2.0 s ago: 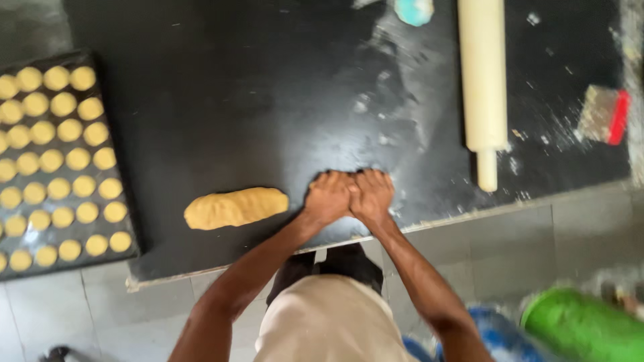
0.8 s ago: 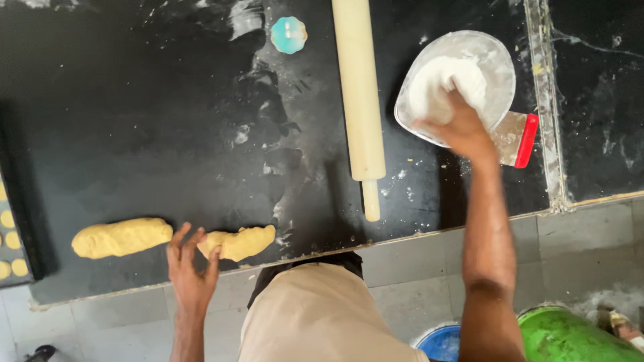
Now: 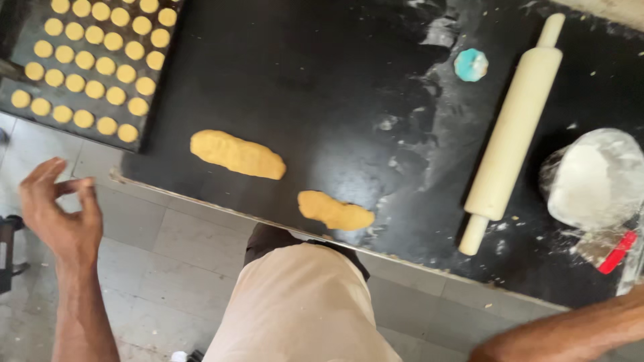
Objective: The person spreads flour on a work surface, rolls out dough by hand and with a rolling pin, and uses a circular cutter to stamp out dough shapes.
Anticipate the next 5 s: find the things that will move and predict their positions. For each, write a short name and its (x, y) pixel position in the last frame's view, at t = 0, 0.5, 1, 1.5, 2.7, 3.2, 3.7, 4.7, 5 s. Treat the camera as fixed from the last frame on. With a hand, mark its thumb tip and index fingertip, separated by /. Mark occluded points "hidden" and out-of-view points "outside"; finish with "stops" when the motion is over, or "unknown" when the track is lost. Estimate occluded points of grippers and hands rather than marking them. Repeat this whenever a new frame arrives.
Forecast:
large yellow dough piece: (238, 155) (238, 155) (238, 155) (238, 155) (258, 171) (247, 197) (235, 193) (246, 187) (258, 190)
small yellow dough piece: (336, 211) (336, 211) (336, 211) (336, 211) (413, 177) (428, 136) stops
black baking tray of dough rounds: (89, 62) (89, 62) (93, 54) (102, 45) (113, 30) stops
left hand: (97, 175)/(77, 161) (68, 126)/(54, 108) (150, 107)/(142, 101) (149, 97)/(142, 90) (274, 194)/(278, 160) (279, 215)/(276, 177) (251, 216)/(241, 174) (225, 208)/(215, 165) (218, 206)/(190, 156)

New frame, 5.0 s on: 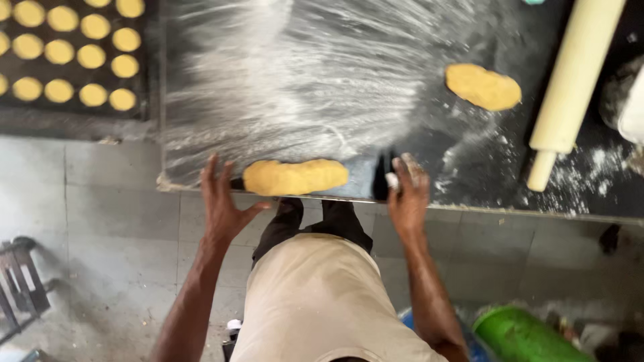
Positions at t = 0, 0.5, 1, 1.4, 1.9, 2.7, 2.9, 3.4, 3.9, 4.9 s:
large yellow dough piece: (296, 177) (296, 177) (296, 177) (285, 177) (294, 177) (355, 127) (360, 130) (356, 127) (365, 100) (370, 85)
left hand: (273, 206)/(232, 159) (263, 188)/(234, 162) (255, 206)/(233, 187) (289, 209)/(282, 182) (296, 183)/(291, 157) (345, 167)/(341, 124) (338, 94)/(331, 61) (378, 135)/(376, 104) (375, 157)/(384, 96) (378, 36)/outside
right hand: (395, 179)/(397, 156) (479, 127)/(477, 114) (409, 177)/(402, 168) (302, 198)/(289, 182) (278, 197)/(299, 163) (402, 157)/(415, 128) (433, 117)/(414, 103) (369, 119)/(381, 101) (380, 135)/(396, 90) (376, 42)/(399, 5)

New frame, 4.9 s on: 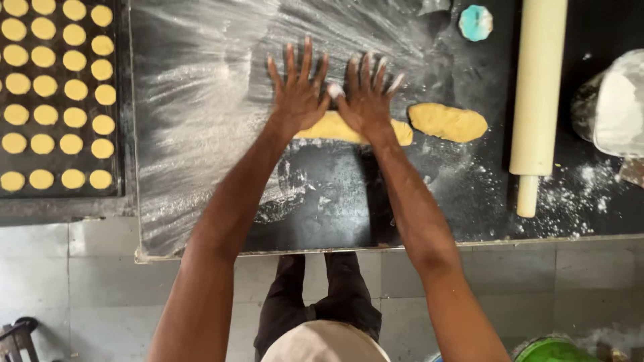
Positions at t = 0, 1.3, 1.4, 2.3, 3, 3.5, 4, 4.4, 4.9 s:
large yellow dough piece: (347, 128) (332, 204) (332, 207) (305, 213) (308, 206) (308, 206) (308, 192) (319, 190) (309, 200)
left hand: (337, 95)/(332, 59) (307, 249)/(306, 218) (303, 244)/(299, 213) (318, 231)/(304, 197) (246, 227)/(222, 205) (194, 254)/(174, 229) (318, 256)/(312, 216) (292, 207)/(287, 174) (234, 199)/(234, 171)
right hand: (336, 100)/(355, 62) (319, 268)/(322, 216) (305, 267)/(312, 216) (584, 139)/(574, 120) (572, 116)/(575, 106) (521, 165)/(532, 150) (348, 230)/(355, 193) (373, 198)/(387, 156) (329, 166)/(359, 126)

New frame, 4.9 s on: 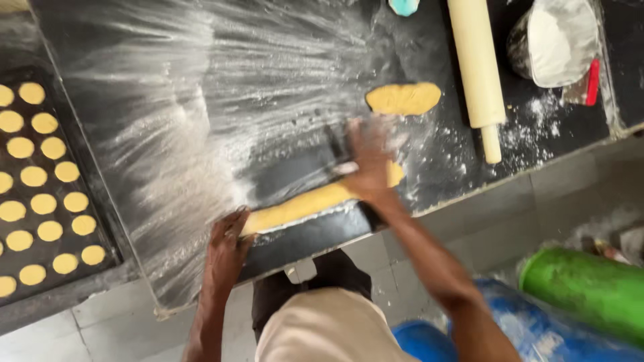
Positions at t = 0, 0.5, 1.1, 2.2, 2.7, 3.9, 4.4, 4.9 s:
large yellow dough piece: (322, 199) (328, 195) (327, 182) (335, 182) (350, 177) (328, 182) (327, 165) (340, 166)
left hand: (262, 224)/(253, 197) (240, 246)/(223, 220) (218, 233)/(190, 199) (382, 175)/(362, 136) (392, 155)/(378, 107) (242, 240)/(204, 209) (297, 183)/(265, 146) (302, 163)/(263, 130)
right hand: (340, 162)/(358, 116) (278, 180)/(299, 139) (222, 191)/(233, 146) (362, 142)/(369, 111) (364, 127)/(372, 86) (250, 201)/(260, 156) (336, 158)/(345, 117) (336, 134)/(342, 95)

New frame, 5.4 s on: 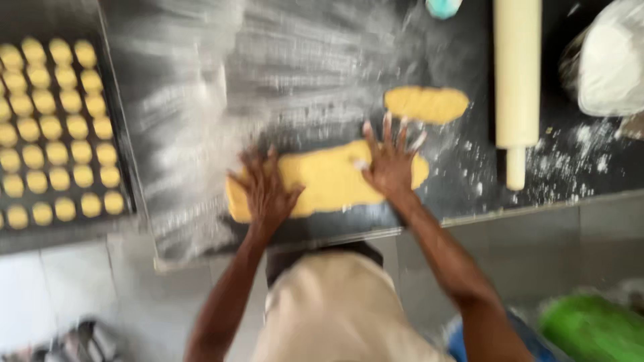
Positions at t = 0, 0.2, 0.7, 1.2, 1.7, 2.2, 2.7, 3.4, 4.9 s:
large yellow dough piece: (327, 181) (327, 191) (318, 177) (318, 183) (240, 132) (223, 123) (220, 119) stops
left hand: (311, 185)/(277, 149) (284, 188)/(252, 155) (241, 193)/(223, 188) (253, 156)/(242, 138) (227, 56)/(228, 40) (214, 70)/(186, 29) (165, 156)/(129, 136) (194, 206)/(175, 193) (233, 235)/(188, 193)
right hand: (349, 164)/(361, 128) (373, 166)/(384, 132) (399, 176)/(409, 156) (382, 200)/(379, 199) (259, 210)/(259, 201) (244, 203)/(247, 201) (605, 135)/(595, 127) unknown

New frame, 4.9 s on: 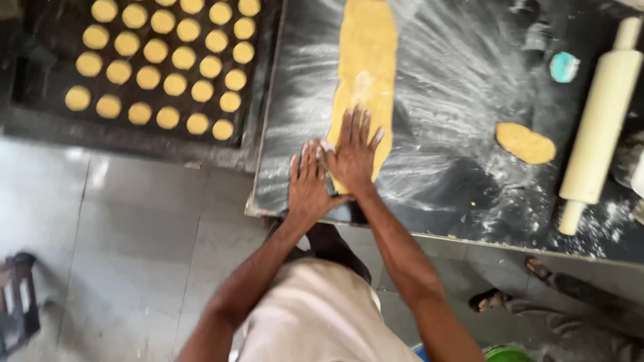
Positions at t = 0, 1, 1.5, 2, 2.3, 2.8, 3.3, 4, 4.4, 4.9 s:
large yellow dough piece: (363, 93) (369, 79) (361, 96) (354, 114) (348, 115) (356, 102) (357, 95) (354, 101) (363, 88) (369, 94)
left hand: (356, 199)/(322, 150) (377, 142)/(360, 91) (382, 98)/(371, 52) (384, 66)/(377, 19) unknown
right hand: (327, 147)/(351, 117) (346, 100)/(354, 70) (355, 54)/(361, 52) (358, 31)/(364, 32) (367, 5)/(371, 11) (365, 7)/(366, 16) (363, 82)/(377, 56) (349, 148)/(362, 118) (345, 187)/(361, 157) (357, 202)/(368, 172)

